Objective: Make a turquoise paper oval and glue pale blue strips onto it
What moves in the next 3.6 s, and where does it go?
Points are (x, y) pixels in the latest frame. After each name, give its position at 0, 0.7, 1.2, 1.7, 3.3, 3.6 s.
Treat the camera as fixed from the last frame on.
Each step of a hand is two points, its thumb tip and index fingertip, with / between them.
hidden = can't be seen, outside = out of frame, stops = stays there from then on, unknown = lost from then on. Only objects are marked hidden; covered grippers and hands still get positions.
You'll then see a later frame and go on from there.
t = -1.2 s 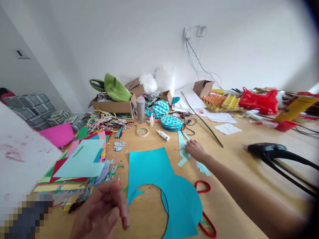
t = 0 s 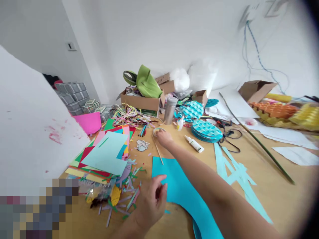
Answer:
turquoise paper sheet with cutout: (175, 181) (175, 181) (175, 181) (179, 183) (173, 150) (146, 132)
white glue bottle with label: (194, 144) (178, 137) (169, 133) stops
left hand: (162, 186)/(164, 178) (166, 187)/(168, 179) (161, 180)/(162, 175) (157, 181)/(158, 177) (129, 173)/(138, 165) (69, 171)/(88, 160)
right hand: (153, 140)/(155, 135) (176, 142)/(178, 139) (219, 160)/(219, 160) (196, 182)/(201, 176) (188, 150)/(186, 149) (151, 136)/(150, 133)

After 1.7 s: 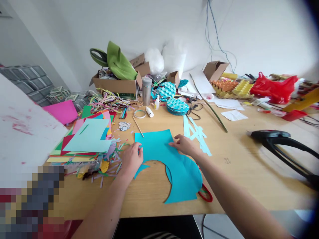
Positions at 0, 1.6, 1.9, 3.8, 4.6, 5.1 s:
turquoise paper sheet with cutout: (159, 147) (149, 120) (126, 111) (93, 129) stops
turquoise paper oval: (192, 174) (192, 174) (192, 174) (182, 173) (164, 176) (149, 182)
pile of colorful paper scraps: (105, 166) (105, 166) (105, 166) (105, 166) (105, 166) (112, 166)
left hand: (140, 148)/(141, 146) (113, 140)/(121, 137) (54, 148)/(71, 140) (121, 168)/(114, 157) (146, 184)/(146, 163) (107, 172)/(107, 156)
right hand: (170, 143)/(173, 139) (159, 118)/(159, 118) (131, 113)/(130, 112) (186, 196)/(187, 158) (166, 187)/(167, 160) (152, 200)/(154, 168)

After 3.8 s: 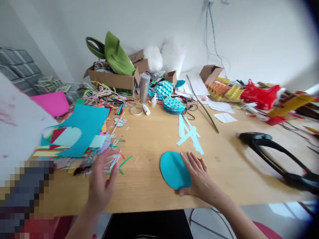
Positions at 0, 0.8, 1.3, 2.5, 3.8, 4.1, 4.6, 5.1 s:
turquoise paper oval: (176, 170) (160, 172) (145, 178) (144, 182) (148, 182) (144, 167) (149, 154) (149, 154)
red-handled scissors: (200, 161) (200, 161) (200, 161) (200, 161) (200, 161) (192, 175) (196, 168) (196, 168)
left hand: (117, 164)/(110, 152) (141, 180)/(142, 160) (102, 168)/(103, 151) (105, 152)/(104, 140) (146, 200)/(152, 165) (144, 188)/(148, 164) (161, 159)/(160, 145) (159, 157)/(157, 143)
right hand: (179, 192)/(182, 155) (161, 183)/(163, 157) (147, 195)/(149, 165) (147, 193)/(149, 165) (186, 170)/(188, 153) (186, 174)/(187, 159) (173, 157)/(174, 142) (142, 109)/(145, 106)

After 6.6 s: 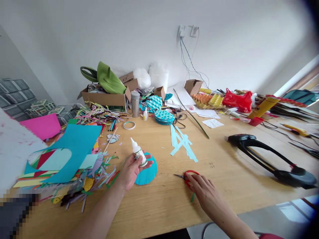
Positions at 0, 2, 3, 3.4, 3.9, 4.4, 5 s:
turquoise paper oval: (145, 169) (145, 169) (141, 168) (146, 168) (145, 168) (149, 166) (153, 171)
white glue bottle with label: (139, 153) (138, 154) (151, 151) (155, 150) (156, 149) (163, 150) (159, 139)
red-handled scissors: (189, 178) (158, 136) stops
left hand: (144, 156)/(145, 153) (140, 155)/(146, 156) (154, 181)/(149, 163) (144, 186)/(141, 170) (140, 177)/(140, 174) (147, 182)/(147, 168) (153, 192)/(151, 181)

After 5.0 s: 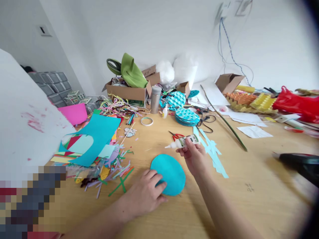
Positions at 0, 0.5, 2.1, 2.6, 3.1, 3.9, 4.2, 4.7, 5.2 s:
turquoise paper oval: (168, 175) (161, 168) hidden (162, 168) (161, 169) (156, 162) stops
white glue bottle with label: (182, 143) (181, 146) hidden (171, 150) stops
ballpoint pen: hidden hidden (126, 117) (156, 123) (178, 156) (177, 161) (174, 161) stops
left hand: (167, 199)/(166, 186) (158, 180)/(155, 177) unknown
right hand: (186, 140)/(185, 147) (179, 147)/(180, 146) (126, 123)/(127, 125) (162, 117)/(165, 120) (176, 149)/(175, 151) (165, 157)/(167, 161) (162, 158)/(164, 163) stops

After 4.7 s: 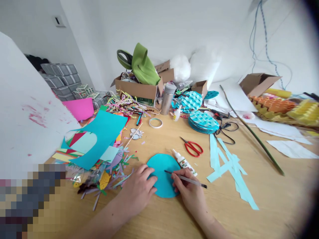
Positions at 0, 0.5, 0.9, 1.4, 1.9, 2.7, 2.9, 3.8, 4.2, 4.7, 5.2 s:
turquoise paper oval: (163, 175) (164, 175) (164, 175) (164, 176) (165, 175) (164, 175) (163, 174) (164, 169) (164, 178) (162, 189) (161, 196)
ballpoint pen: (186, 179) (186, 179) (186, 179) (185, 178) (202, 192) (192, 193) (196, 194) (203, 189) (204, 187) (214, 211) (206, 197)
left hand: (155, 187)/(158, 182) (155, 187)/(158, 182) (154, 186)/(158, 182) (154, 186)/(159, 182) (152, 179)/(155, 177) (152, 181)/(154, 159) (152, 173)/(150, 154) (154, 173)/(153, 155) (156, 179)/(157, 172) (155, 187)/(157, 177) (153, 189)/(159, 178)
right hand: (172, 173)/(173, 177) (172, 173)/(173, 177) (172, 174)/(172, 177) (172, 173)/(172, 177) (188, 176)/(185, 169) (181, 179)/(177, 168) (184, 180)/(179, 168) (184, 178)/(189, 176) (193, 177)/(191, 171) (200, 189)/(195, 183) (189, 185)/(185, 190)

